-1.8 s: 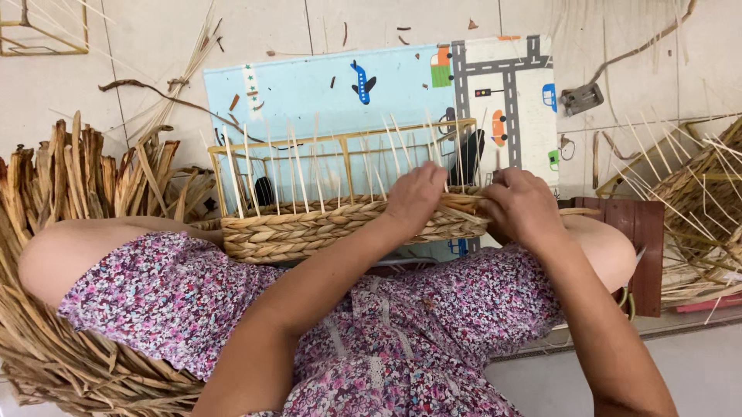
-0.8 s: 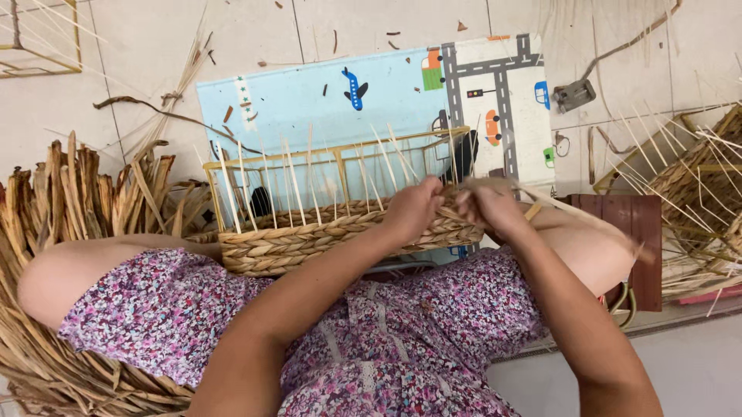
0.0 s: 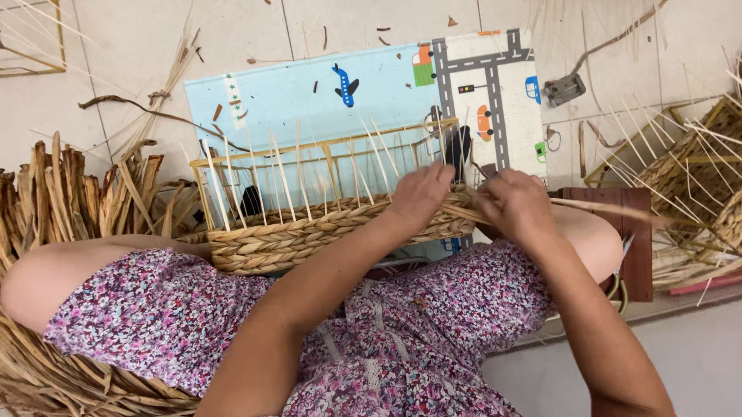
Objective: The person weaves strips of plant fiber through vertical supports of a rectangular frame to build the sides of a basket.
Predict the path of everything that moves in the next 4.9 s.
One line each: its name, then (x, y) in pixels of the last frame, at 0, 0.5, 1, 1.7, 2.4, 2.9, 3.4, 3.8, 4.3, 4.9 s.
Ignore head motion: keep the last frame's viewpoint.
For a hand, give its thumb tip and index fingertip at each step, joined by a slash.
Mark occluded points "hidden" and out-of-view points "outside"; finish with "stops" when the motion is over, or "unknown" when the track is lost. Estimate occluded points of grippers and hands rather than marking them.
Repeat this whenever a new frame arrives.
long dried fiber strip: (580, 205) (559, 205) (559, 205) (559, 205) (571, 212) (573, 210) (573, 210) (573, 210) (573, 210) (564, 185)
long dried fiber strip: (466, 214) (517, 154) (496, 161) (565, 159) (569, 220) (582, 192) (576, 187) (474, 118) (490, 177) (402, 248)
left hand: (435, 184)/(441, 174) (458, 192)/(455, 196) (452, 198)/(447, 199) (451, 199)/(448, 193) (460, 188)/(455, 177) (469, 192)/(462, 191) (470, 190)/(462, 197) (461, 191)/(458, 190) (459, 186)/(456, 191) (457, 195)/(451, 182)
right hand: (475, 206)/(482, 199) (552, 171)/(582, 156) (468, 172)/(465, 184) (494, 174)/(509, 131) (473, 214)/(479, 212) (499, 184)/(499, 182) (480, 182)/(494, 174) (466, 170)/(470, 164) (514, 152)/(509, 160) (480, 196)/(476, 195)

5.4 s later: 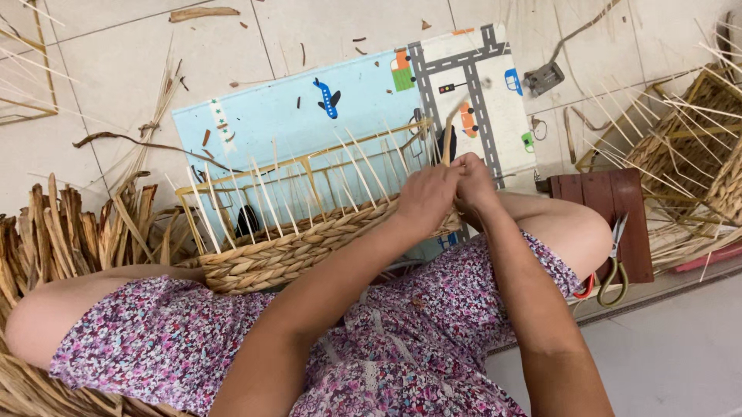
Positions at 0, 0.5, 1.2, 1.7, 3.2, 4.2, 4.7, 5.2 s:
rectangular wire-frame woven basket: (322, 220) (321, 223) (319, 219) (314, 225) (309, 230) (324, 226) (337, 227) (302, 241)
long dried fiber strip: (450, 130) (456, 85) (417, 187) (283, 182) (396, 232) (237, 321) stops
left hand: (444, 186)/(449, 174) (433, 170)/(427, 166) (398, 183)/(401, 176) (391, 179)/(390, 171) (397, 213)/(398, 196) (57, 263)/(60, 261) (62, 240)/(69, 234) (68, 191)/(77, 167)
right hand: (449, 175)/(451, 170) (445, 157)/(438, 173) (366, 222)/(355, 218) (436, 196)/(434, 187) (430, 182)/(428, 183) (448, 171)/(447, 165) (473, 153)/(471, 150) (395, 176)/(389, 173)

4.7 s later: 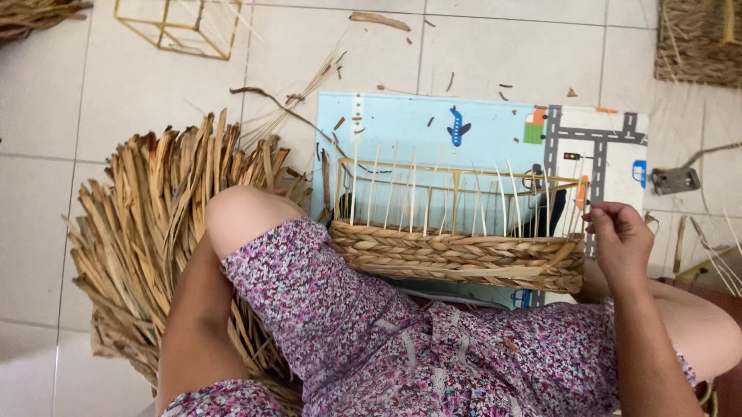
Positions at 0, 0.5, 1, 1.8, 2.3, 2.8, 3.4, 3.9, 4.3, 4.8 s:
rectangular wire-frame woven basket: (458, 232) (458, 230) (458, 230) (423, 220) (417, 220) (421, 221) stops
long dried fiber strip: (475, 275) (475, 275) (475, 275) (475, 275) (475, 275) hidden hidden (555, 250) (538, 256) (419, 187)
tan dried fiber strip: hidden (278, 88) (470, 199) (530, 229) (408, 241) (407, 217) (443, 152) (432, 137) (431, 140) (426, 133)
left hand: (215, 160)/(221, 158) (260, 122)/(273, 106) (369, 195)/(390, 189) (521, 233)/(521, 227) (516, 234)/(510, 227) (504, 235)/(506, 231) (499, 227)/(497, 216) (511, 225)/(506, 223) (491, 242)/(480, 225) (457, 223)/(464, 218)
right hand: (598, 211)/(595, 208) (524, 206)/(518, 202) (542, 199)/(541, 198) (539, 218)/(539, 214) (531, 238)/(530, 233) (527, 219)/(528, 219) (512, 223)/(515, 227) (509, 235)/(504, 230) (510, 219)/(506, 217) (511, 219)/(517, 217)

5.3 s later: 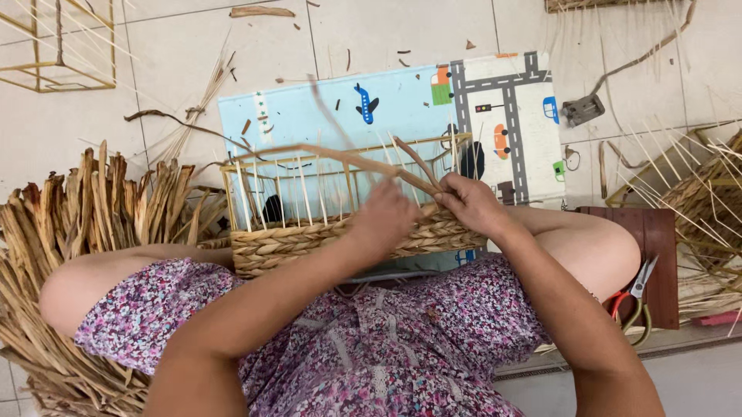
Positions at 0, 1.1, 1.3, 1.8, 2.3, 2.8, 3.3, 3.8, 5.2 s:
rectangular wire-frame woven basket: (352, 217) (351, 217) (347, 216) (356, 219) (356, 217) (372, 214) stops
long dried fiber strip: (342, 156) (414, 243) (412, 241) (355, 217) (285, 186) (283, 163) (283, 163) (283, 163) (300, 171)
tan dried fiber strip: (336, 125) (297, 174) (295, 178) (295, 178) (394, 234) (397, 192) (360, 177) (434, 230) (362, 162)
left hand: (400, 227)/(404, 216) (406, 214)/(407, 211) (415, 233)/(399, 218) (425, 215)/(424, 207) (407, 210)/(400, 195) (366, 184)/(356, 177) (439, 189)/(436, 199) (415, 216)/(416, 206) (414, 199)/(410, 194)
right hand: (436, 198)/(447, 198) (434, 199)/(429, 198) (434, 192)/(430, 192) (438, 195)/(437, 195) (422, 205)/(420, 197) (438, 211)/(441, 208) (448, 215)/(456, 213) (437, 205)/(433, 203) (429, 203)/(436, 203)

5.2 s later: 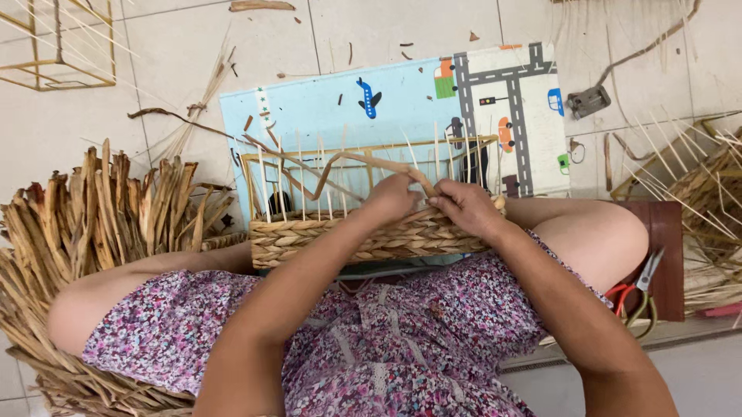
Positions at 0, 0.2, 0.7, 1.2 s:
long dried fiber strip: (304, 169) (331, 133) (424, 223) (328, 211)
tan dried fiber strip: (365, 159) (386, 146) (298, 147) hidden
left hand: (418, 196)/(414, 191) (418, 184)/(422, 186) (402, 205)/(404, 198) (411, 233)/(424, 218)
right hand: (432, 200)/(440, 200) (438, 205)/(437, 203) (430, 203)/(426, 201) (427, 195)/(425, 196)

